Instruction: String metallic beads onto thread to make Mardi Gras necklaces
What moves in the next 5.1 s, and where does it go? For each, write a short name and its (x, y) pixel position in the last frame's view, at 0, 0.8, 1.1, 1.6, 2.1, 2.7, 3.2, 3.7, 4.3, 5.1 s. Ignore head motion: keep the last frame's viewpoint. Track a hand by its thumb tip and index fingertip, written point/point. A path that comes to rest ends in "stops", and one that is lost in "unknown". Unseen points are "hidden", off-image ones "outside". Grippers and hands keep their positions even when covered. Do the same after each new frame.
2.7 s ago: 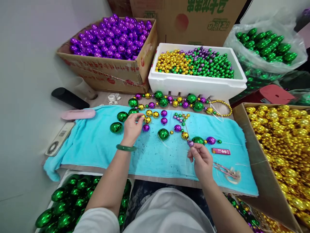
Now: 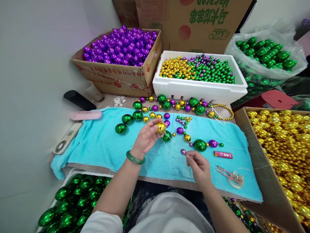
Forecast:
long needle with white thread: (174, 142) (180, 138) (185, 137) (179, 132) (175, 132) (176, 134) (186, 131) (180, 132) (162, 138) (168, 141)
small light purple bead: (183, 152) (189, 150) (192, 150) (189, 148) (187, 149) (184, 145) (192, 145) (187, 145) (178, 153) (178, 151)
medium gold bead: (161, 128) (184, 144) (188, 143) (184, 140) (181, 142) (180, 138) (189, 137) (184, 139) (171, 147) (172, 145)
small green bead: hidden hidden hidden (167, 114) (164, 117) (177, 132) (186, 131) (180, 133) (165, 142) (167, 139)
medium purple bead: hidden hidden hidden hidden hidden hidden (149, 130) (148, 127) (148, 124) (161, 133)
left hand: (159, 126)/(162, 121) (178, 118)/(181, 119) (181, 116)/(184, 116) (167, 114)/(170, 111) (163, 118)/(166, 112) (164, 134)/(164, 127) (149, 128)/(147, 123) (152, 129)/(150, 124) (146, 121)/(150, 122) (164, 136)/(162, 127)
right hand: (188, 155)/(185, 158) (192, 152)/(190, 154) (196, 152)/(193, 154) (193, 151)/(192, 153) (190, 152)/(189, 155) (186, 148)/(186, 151) (193, 148)/(193, 148) (188, 149)/(188, 151) (180, 155)/(180, 158) (179, 153)/(181, 153)

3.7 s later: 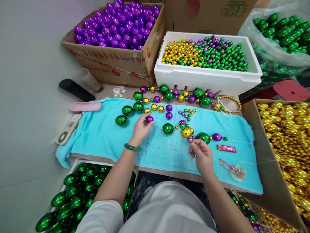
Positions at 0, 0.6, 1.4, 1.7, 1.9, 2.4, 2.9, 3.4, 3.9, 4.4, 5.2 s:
long needle with white thread: (184, 126) (165, 132) (171, 134) (165, 133) (168, 130) (182, 122) (190, 108) outside outside (270, 146) (222, 124)
small light purple bead: (190, 139) (180, 147) (180, 145) (175, 144) (173, 154) (174, 159) hidden hidden hidden (162, 127) (162, 127)
medium gold bead: (187, 133) (173, 140) (174, 138) (170, 139) (169, 147) (174, 152) (164, 138) (159, 131) (156, 126) stops
small green bead: (183, 126) (167, 135) (169, 133) (166, 134) hidden hidden hidden hidden hidden (152, 128) (152, 128)
medium purple bead: (149, 120) (150, 117) (164, 127) (162, 129) (169, 141) (180, 147) (182, 150) (166, 139) (160, 135) (155, 132) (155, 132)
left hand: (154, 122)/(152, 116) (148, 114)/(151, 114) (166, 130)/(164, 120) (159, 123)/(164, 122) (171, 127)/(175, 130) (190, 124)/(192, 126) (191, 158)/(195, 139) (170, 140)/(170, 139) (154, 134)/(163, 130) (155, 129)/(155, 117) (195, 111)/(197, 111)
right hand: (192, 143)/(191, 145) (183, 149)/(182, 152) (182, 147)/(184, 147) (176, 146)/(177, 145) (178, 144)/(177, 138) (178, 140)/(177, 138) (192, 142)/(188, 143) outside outside unknown

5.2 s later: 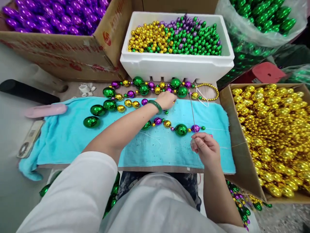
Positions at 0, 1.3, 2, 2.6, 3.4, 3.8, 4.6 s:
long needle with white thread: (193, 115) (148, 135) (155, 144) (147, 145) (137, 144) (141, 145) (162, 145)
small gold bead: hidden (125, 118) (150, 138) (153, 150) (148, 151) (149, 150) hidden
large green bead: (92, 122) (92, 122) (92, 122) (94, 128) (107, 137) (112, 144) hidden
left hand: (173, 103)/(175, 103) (122, 118)/(126, 115) (136, 139)/(141, 134) (89, 124)/(96, 123) (104, 136)/(113, 126) (115, 149)/(120, 130) (161, 147)/(174, 144)
right hand: (196, 139)/(192, 139) (161, 150)/(161, 152) (161, 151)/(160, 152) (155, 154)/(155, 155) (150, 156)/(151, 156) (151, 154)/(151, 154) (161, 148)/(160, 147)

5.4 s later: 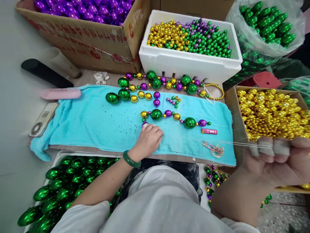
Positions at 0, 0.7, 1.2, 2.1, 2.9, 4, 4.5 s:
long needle with white thread: (269, 148) (239, 137) (227, 125) (208, 107) (193, 121) (182, 120) (185, 113)
large green bead: hidden (138, 126) (139, 122) hidden (134, 116) stops
small light purple bead: hidden hidden hidden hidden (173, 93) (168, 97) (190, 124)
left hand: (161, 136)/(162, 136) (144, 138)/(141, 127) (146, 129)/(144, 119) (156, 105)/(159, 102) (172, 92)/(176, 91) (168, 97)/(172, 97) (150, 99)/(152, 96)
right hand: (303, 148)/(298, 142) (249, 134)/(247, 133) unknown

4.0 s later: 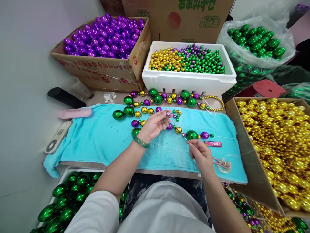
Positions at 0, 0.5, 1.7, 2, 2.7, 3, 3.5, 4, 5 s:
long needle with white thread: (183, 135) (185, 127) (171, 130) (174, 132) (192, 119) (194, 121) (185, 124) (181, 124) (183, 125)
small light purple bead: (168, 113) (191, 138) (180, 141) (181, 140) (200, 136) (200, 136) (194, 137) stops
medium gold bead: (151, 111) hidden (156, 113) (164, 119) (196, 128) (197, 129) (190, 130) (186, 130) (188, 131)
small green bead: hidden hidden hidden hidden hidden hidden (173, 106) (169, 109) (183, 125)
left hand: (168, 114)/(171, 113) (153, 114)/(154, 111) (155, 111)/(156, 107) (166, 123)/(160, 105) (168, 111)/(170, 110) (174, 112)/(176, 112) (172, 104)/(176, 102) (167, 109)/(171, 104) (160, 115)/(160, 113)
right hand: (189, 144)/(188, 144) (193, 141)/(193, 142) (183, 144)/(183, 147) (183, 143)/(183, 145) (201, 139)/(200, 139) (203, 139)/(202, 139) (197, 141)/(196, 141) (194, 141)/(192, 142) (194, 140)/(193, 141)

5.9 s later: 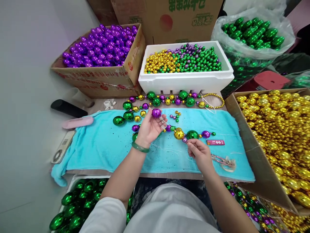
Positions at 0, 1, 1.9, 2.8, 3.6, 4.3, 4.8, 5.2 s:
long needle with white thread: (170, 126) (173, 127) (175, 123) (195, 108) (234, 124) (194, 134) (183, 135) (183, 135)
small light purple bead: (185, 139) (185, 140) (174, 147) hidden hidden hidden hidden hidden
medium gold bead: (179, 134) (180, 134) (173, 144) (176, 151) hidden hidden (146, 148) (146, 148)
small green bead: (172, 128) (173, 127) hidden hidden hidden (155, 147) stops
medium purple bead: (156, 113) (165, 118) (173, 136) (180, 142) (161, 144) stops
small gold bead: hidden hidden hidden hidden hidden (176, 103) (162, 111) (161, 112)
left hand: (153, 107)/(161, 112) (165, 116)/(166, 116) (180, 121)/(182, 121) (190, 148)/(190, 141) (168, 134)/(164, 132) (175, 105)/(178, 103) (161, 111)/(164, 108) (160, 112)/(163, 108)
right hand: (187, 143)/(187, 144) (188, 143)/(187, 144) (183, 140)/(182, 135) (194, 129)/(194, 130) (229, 134)/(228, 132) (201, 138)/(199, 139) (191, 144)/(188, 146) (190, 144)/(188, 146)

